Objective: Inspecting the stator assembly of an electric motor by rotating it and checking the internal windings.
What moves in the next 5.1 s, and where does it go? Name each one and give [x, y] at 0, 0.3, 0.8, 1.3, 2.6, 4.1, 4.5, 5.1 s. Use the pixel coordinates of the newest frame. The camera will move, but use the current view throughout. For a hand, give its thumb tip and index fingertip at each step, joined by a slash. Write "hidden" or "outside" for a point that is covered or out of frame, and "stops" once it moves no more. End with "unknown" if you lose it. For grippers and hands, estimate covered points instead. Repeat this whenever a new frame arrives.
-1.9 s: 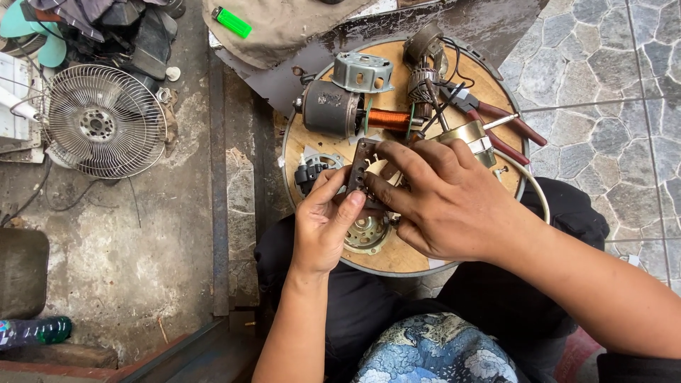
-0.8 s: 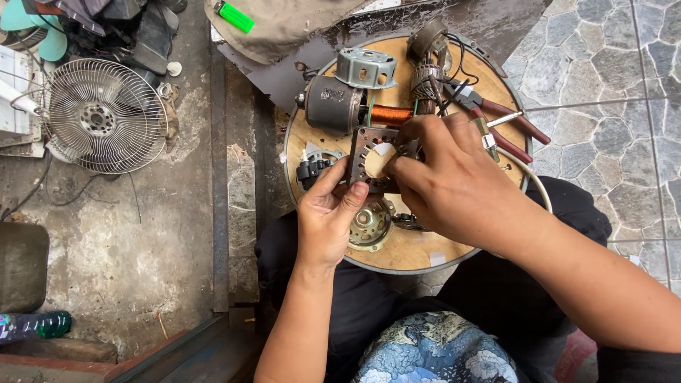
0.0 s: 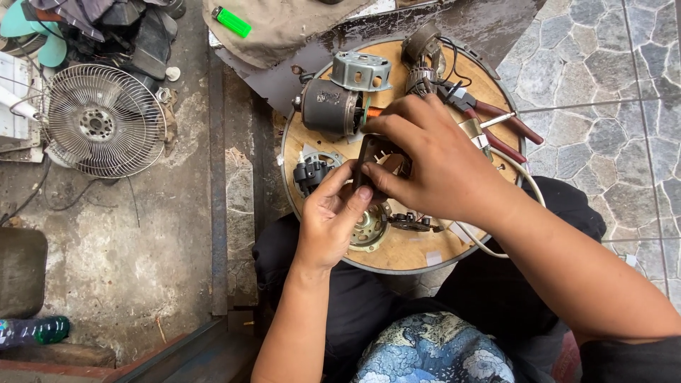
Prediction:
square brown metal stator core: [386, 167] [391, 169] [381, 171] [376, 173] [375, 164] [385, 168] [391, 177] [370, 167]
left hand: [367, 195]/[367, 161] [370, 197]/[370, 162] [365, 194]/[356, 160] [356, 194]/[353, 162] [361, 195]/[351, 156] [374, 199]/[366, 160] [371, 199]/[371, 163] [357, 192]/[345, 161]
right hand: [373, 169]/[371, 128] [376, 171]/[375, 131] [377, 174]/[371, 123] [393, 192]/[383, 175] [394, 189]/[373, 180] [385, 166]/[384, 160] [378, 175]/[375, 142] [407, 186]/[407, 180]

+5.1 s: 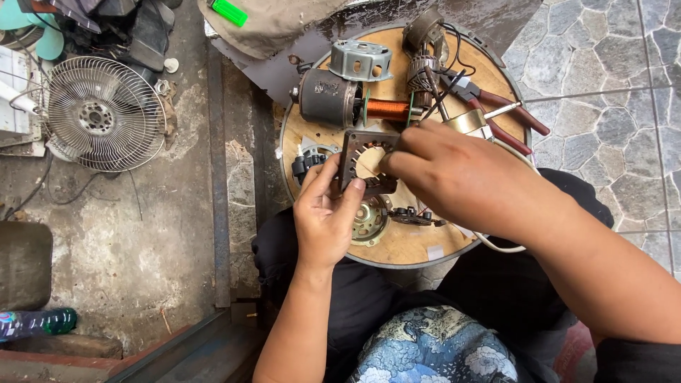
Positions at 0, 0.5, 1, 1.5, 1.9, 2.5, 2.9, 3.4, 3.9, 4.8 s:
square brown metal stator core: [371, 162] [379, 168] [380, 165] [380, 164] [378, 162] [380, 161] [380, 161] [382, 159] [380, 157] [359, 144]
left hand: [359, 186]/[346, 155] [364, 195]/[356, 157] [366, 196]/[356, 157] [367, 197]/[354, 154] [367, 194]/[353, 153] [368, 195]/[355, 152] [369, 195]/[355, 152] [371, 193]/[358, 151] [370, 191]/[357, 148] [351, 184]/[334, 143]
right hand: [409, 181]/[409, 174] [395, 180]/[377, 161] [392, 199]/[374, 169] [395, 183]/[379, 175] [387, 179]/[377, 171] [392, 179]/[384, 166] [389, 177]/[389, 160] [395, 172]/[404, 159] [382, 188]/[388, 175] [399, 198]/[393, 184]

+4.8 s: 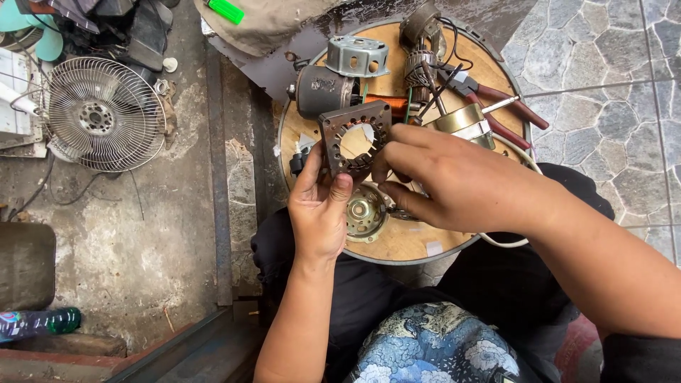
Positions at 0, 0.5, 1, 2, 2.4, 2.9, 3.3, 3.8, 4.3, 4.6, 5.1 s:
square brown metal stator core: [356, 139] [379, 153] [396, 173] [391, 171] [381, 163] [382, 161] [382, 158] [385, 161] [371, 150] [369, 147] [374, 151]
left hand: [349, 179]/[331, 138] [371, 185]/[356, 146] [373, 195]/[377, 159] [371, 194]/[367, 159] [366, 191]/[360, 152] [367, 191]/[357, 153] [368, 193]/[357, 153] [373, 194]/[363, 155] [355, 184]/[345, 147] [354, 182]/[344, 145] [364, 185]/[359, 149]
right hand: [396, 192]/[390, 178] [377, 172]/[375, 165] [373, 151]/[378, 127] [390, 167]/[398, 154] [378, 169]/[396, 161] [381, 158]/[394, 150] [384, 155]/[400, 145] [386, 153]/[389, 82] [384, 157]/[401, 71] [400, 174]/[398, 164] [380, 172]/[379, 163]

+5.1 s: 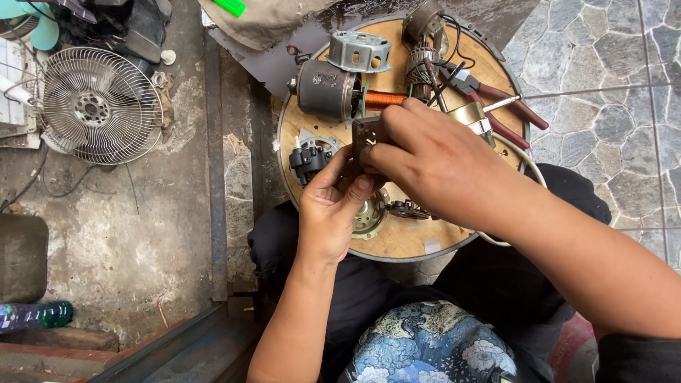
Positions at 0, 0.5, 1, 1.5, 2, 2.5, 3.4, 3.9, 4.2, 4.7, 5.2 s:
square brown metal stator core: [380, 148] [396, 170] [392, 170] [378, 169] [378, 163] [379, 157] [376, 143] [386, 156] [395, 166] [389, 168] [392, 175]
left hand: [369, 182]/[364, 145] [367, 190]/[369, 156] [374, 191]/[369, 160] [358, 190]/[353, 155] [360, 190]/[355, 152] [362, 188]/[359, 148] [364, 178]/[351, 139] [364, 180]/[363, 147] [369, 189]/[370, 154] [372, 184]/[366, 153] [377, 190]/[372, 155]
right hand: [385, 168]/[385, 159] [375, 167]/[386, 127] [381, 171]/[384, 132] [404, 190]/[390, 171] [393, 201]/[369, 158] [402, 193]/[385, 173] [391, 176]/[395, 168] [385, 154]/[394, 130] [396, 162]/[387, 123] [403, 155]/[398, 125] [394, 161]/[392, 152]

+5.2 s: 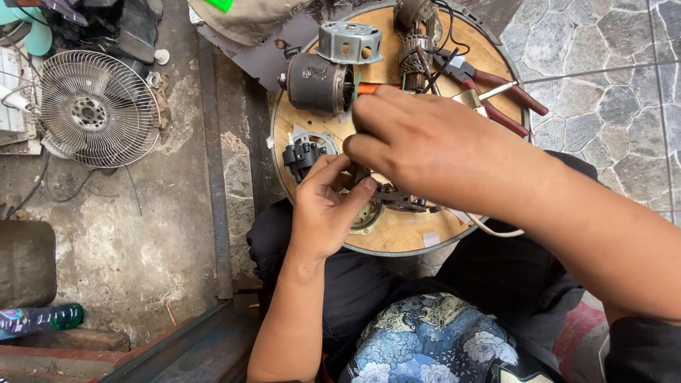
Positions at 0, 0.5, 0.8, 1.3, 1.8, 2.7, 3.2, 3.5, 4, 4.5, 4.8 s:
square brown metal stator core: [384, 172] [385, 171] [370, 166] [365, 165] [364, 161] [371, 153] [368, 146] [367, 145] [374, 148] stops
left hand: [371, 187]/[364, 153] [362, 189]/[361, 158] [351, 185]/[349, 152] [345, 185]/[344, 151] [343, 183]/[339, 147] [352, 185]/[345, 144] [350, 176]/[345, 140] [350, 175]/[346, 140] [357, 182]/[345, 143] [354, 177]/[344, 140] [358, 177]/[355, 142]
right hand: [384, 158]/[381, 149] [386, 152]/[379, 141] [399, 178]/[379, 156] [391, 188]/[370, 170] [394, 189]/[374, 164] [393, 184]/[385, 165] [384, 159]/[390, 145] [379, 145]/[390, 138] [383, 146]/[399, 143] [369, 174]/[379, 159] [375, 183]/[383, 176]

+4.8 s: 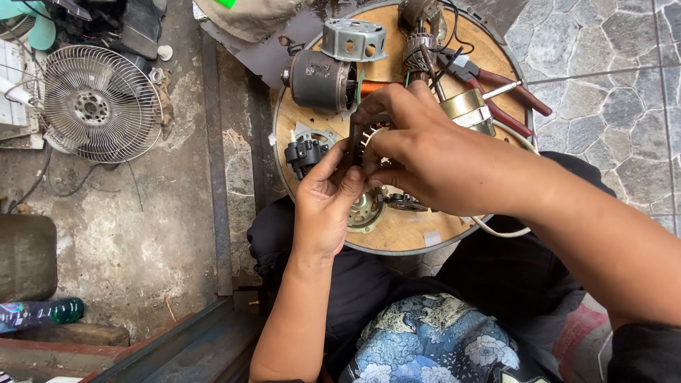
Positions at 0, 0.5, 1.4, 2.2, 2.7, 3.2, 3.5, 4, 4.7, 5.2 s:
square brown metal stator core: [378, 140] [379, 143] [393, 167] [371, 162] [369, 159] [374, 149] [377, 147] [376, 144] [379, 144] [395, 170]
left hand: [360, 173]/[358, 138] [359, 169]/[357, 140] [361, 177]/[368, 150] [349, 183]/[345, 147] [349, 182]/[343, 146] [353, 181]/[352, 140] [358, 180]/[351, 139] [354, 174]/[352, 138] [365, 176]/[359, 138] [364, 181]/[370, 151]
right hand: [377, 179]/[386, 172] [391, 160]/[386, 147] [368, 148]/[385, 128] [395, 170]/[382, 155] [386, 187]/[376, 154] [400, 192]/[381, 157] [394, 174]/[398, 156] [394, 145]/[400, 134] [380, 168]/[382, 159] [375, 155]/[384, 134]

